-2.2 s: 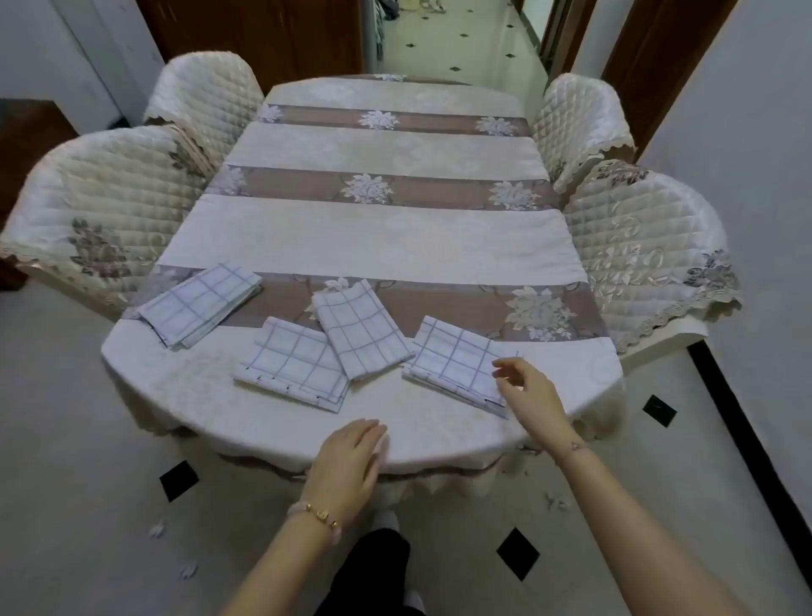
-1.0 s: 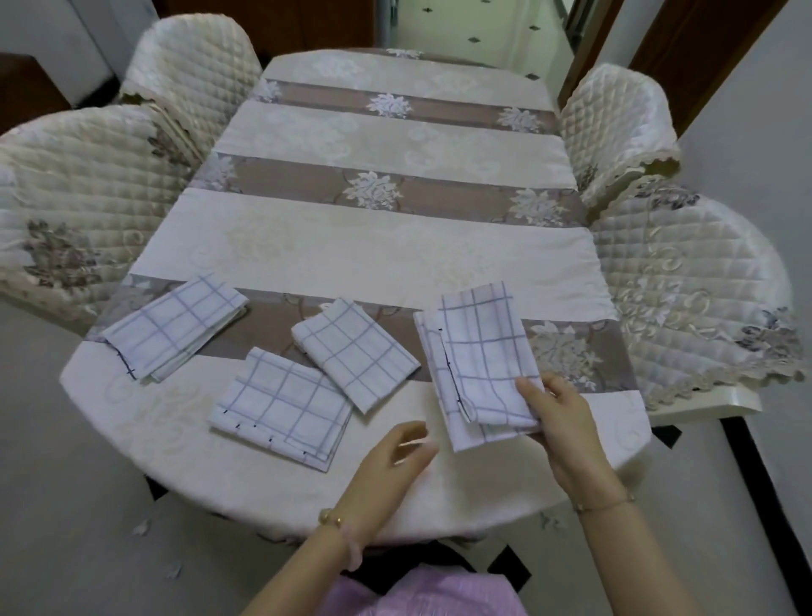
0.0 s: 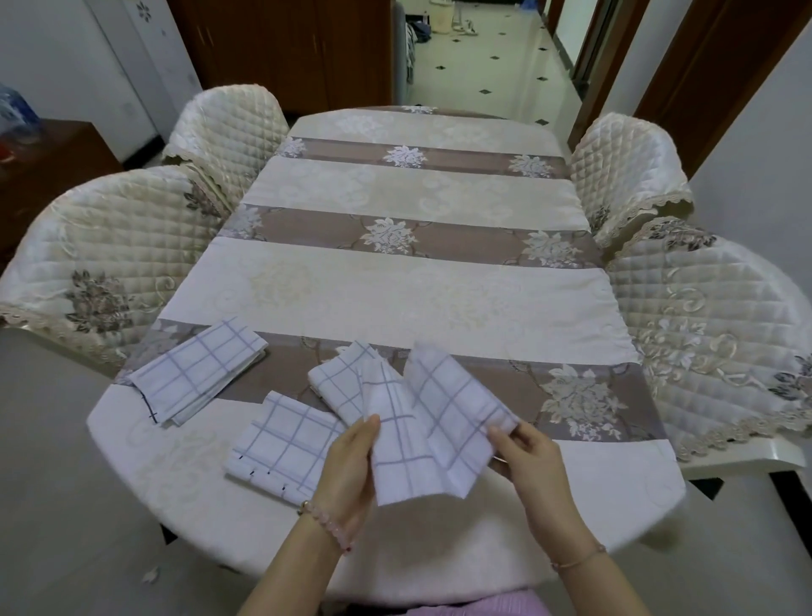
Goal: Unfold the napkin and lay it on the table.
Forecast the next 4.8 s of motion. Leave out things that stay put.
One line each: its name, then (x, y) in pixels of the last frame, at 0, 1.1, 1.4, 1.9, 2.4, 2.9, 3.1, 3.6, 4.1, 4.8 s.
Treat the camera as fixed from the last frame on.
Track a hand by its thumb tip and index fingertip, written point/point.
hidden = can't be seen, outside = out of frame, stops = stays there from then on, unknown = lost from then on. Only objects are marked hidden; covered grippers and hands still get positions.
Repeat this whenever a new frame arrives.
white grid-patterned napkin: (429, 425) (475, 442) (446, 429) (437, 448) (452, 412) (418, 318) (402, 319) (406, 324) (478, 405) (471, 434)
left hand: (381, 417)/(401, 414) (455, 468)/(451, 478) (376, 426)/(372, 438) (359, 497)/(353, 486) (378, 341)/(386, 329) (356, 245)/(377, 236) (316, 233)/(334, 228) (306, 209)/(301, 200) (519, 356)/(504, 307) (462, 341)/(464, 346)
right hand: (488, 429)/(479, 418) (450, 432)/(459, 450) (536, 417)/(533, 420) (549, 502)/(548, 491) (561, 451)/(558, 451) (506, 275)/(498, 248) (486, 247)/(469, 240) (506, 229)/(481, 232) (482, 304)/(495, 328) (463, 333)/(454, 342)

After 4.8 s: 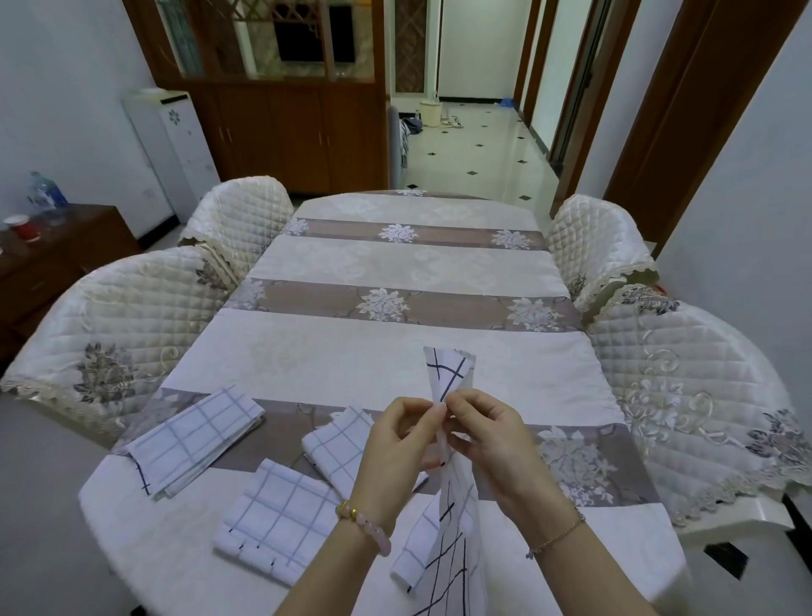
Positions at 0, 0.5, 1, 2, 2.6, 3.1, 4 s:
white grid-patterned napkin: (454, 495) (449, 470) (539, 546) outside outside outside (627, 207)
left hand: (443, 404)/(445, 408) (359, 391)/(358, 410) (405, 389)/(409, 404) outside outside (792, 328)/(797, 333) (556, 188)/(564, 186)
right hand: (444, 396)/(436, 405) (550, 415)/(546, 424) outside/(791, 579) outside outside outside (611, 151)/(612, 152)

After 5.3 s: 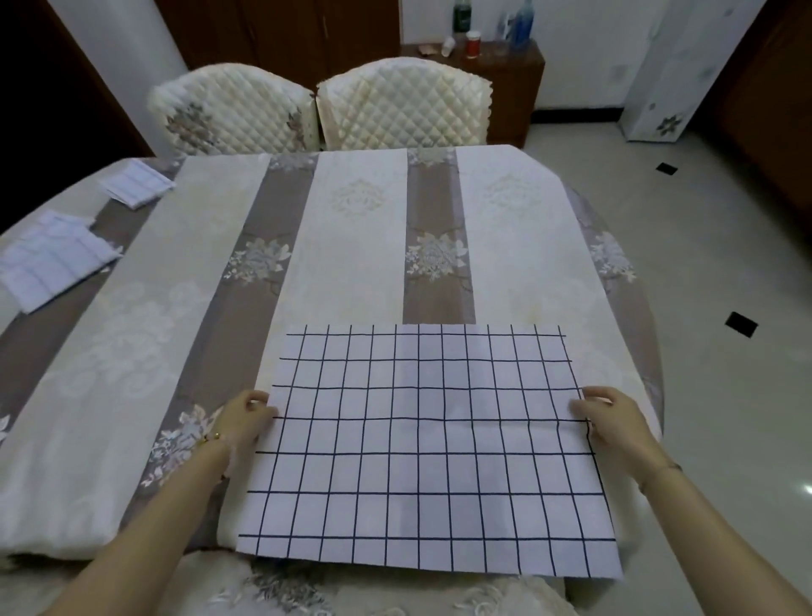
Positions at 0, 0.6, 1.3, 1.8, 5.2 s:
white grid-patterned napkin: (428, 438) (426, 415) (427, 408) (423, 408) hidden
left hand: (275, 410)/(267, 400) (277, 396)/(271, 377) (381, 439)/(374, 446) (358, 417)/(362, 395) unknown
right hand: (571, 402)/(579, 391) (591, 382)/(597, 369) (533, 361)/(530, 345) (493, 452)/(485, 413) unknown

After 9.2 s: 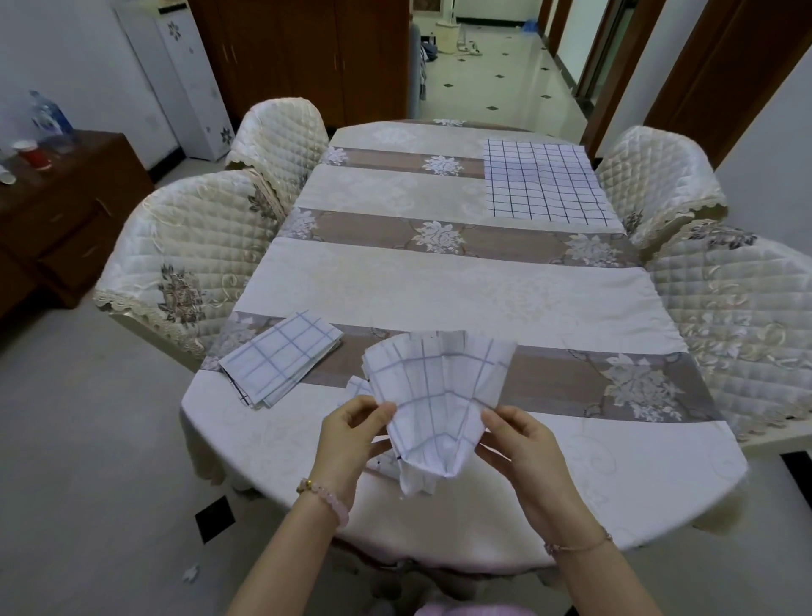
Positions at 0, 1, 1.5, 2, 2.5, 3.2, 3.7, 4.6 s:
white grid-patterned napkin: (435, 404) (427, 386) (420, 392) (443, 425) (446, 445) (479, 385) (527, 390) (515, 474)
left hand: (394, 406)/(394, 416) (427, 436)/(445, 377) (366, 426)/(376, 377) (425, 424)/(438, 376) (464, 371)/(462, 367) (374, 295)/(374, 299) (405, 387)/(410, 386) (459, 371)/(460, 370)
right hand: (480, 411)/(471, 415) (425, 423)/(420, 376) (488, 408)/(487, 375) (489, 445)/(489, 420) (525, 409)/(506, 399) (527, 331)/(529, 341) (601, 323)/(593, 329) (460, 382)/(461, 391)

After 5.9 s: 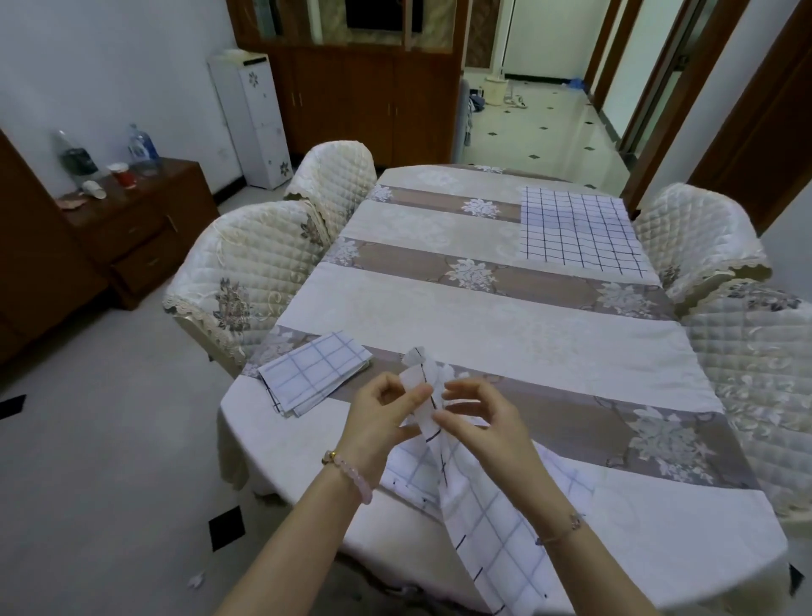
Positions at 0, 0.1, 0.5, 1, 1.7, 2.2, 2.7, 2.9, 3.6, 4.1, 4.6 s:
white grid-patterned napkin: (495, 502) (488, 510) (366, 474) outside outside (2, 305) (120, 221) (157, 184) (293, 125) (364, 150) (402, 196)
left hand: (428, 386)/(417, 395) (425, 391)/(420, 402) (204, 437)/(201, 439) outside outside outside (66, 196)/(73, 198) (119, 151)/(126, 154) (286, 98)/(288, 100) (406, 110)/(409, 115) (457, 161)/(457, 160)
right hand: (434, 409)/(442, 389) (423, 406)/(427, 398) (411, 365)/(410, 376) (146, 409)/(181, 421) (17, 376)/(41, 396) (92, 240)/(93, 250) (189, 198)/(188, 210) (221, 162)/(225, 177) (334, 106)/(332, 115) (396, 147)/(393, 154) (429, 213)/(419, 224)

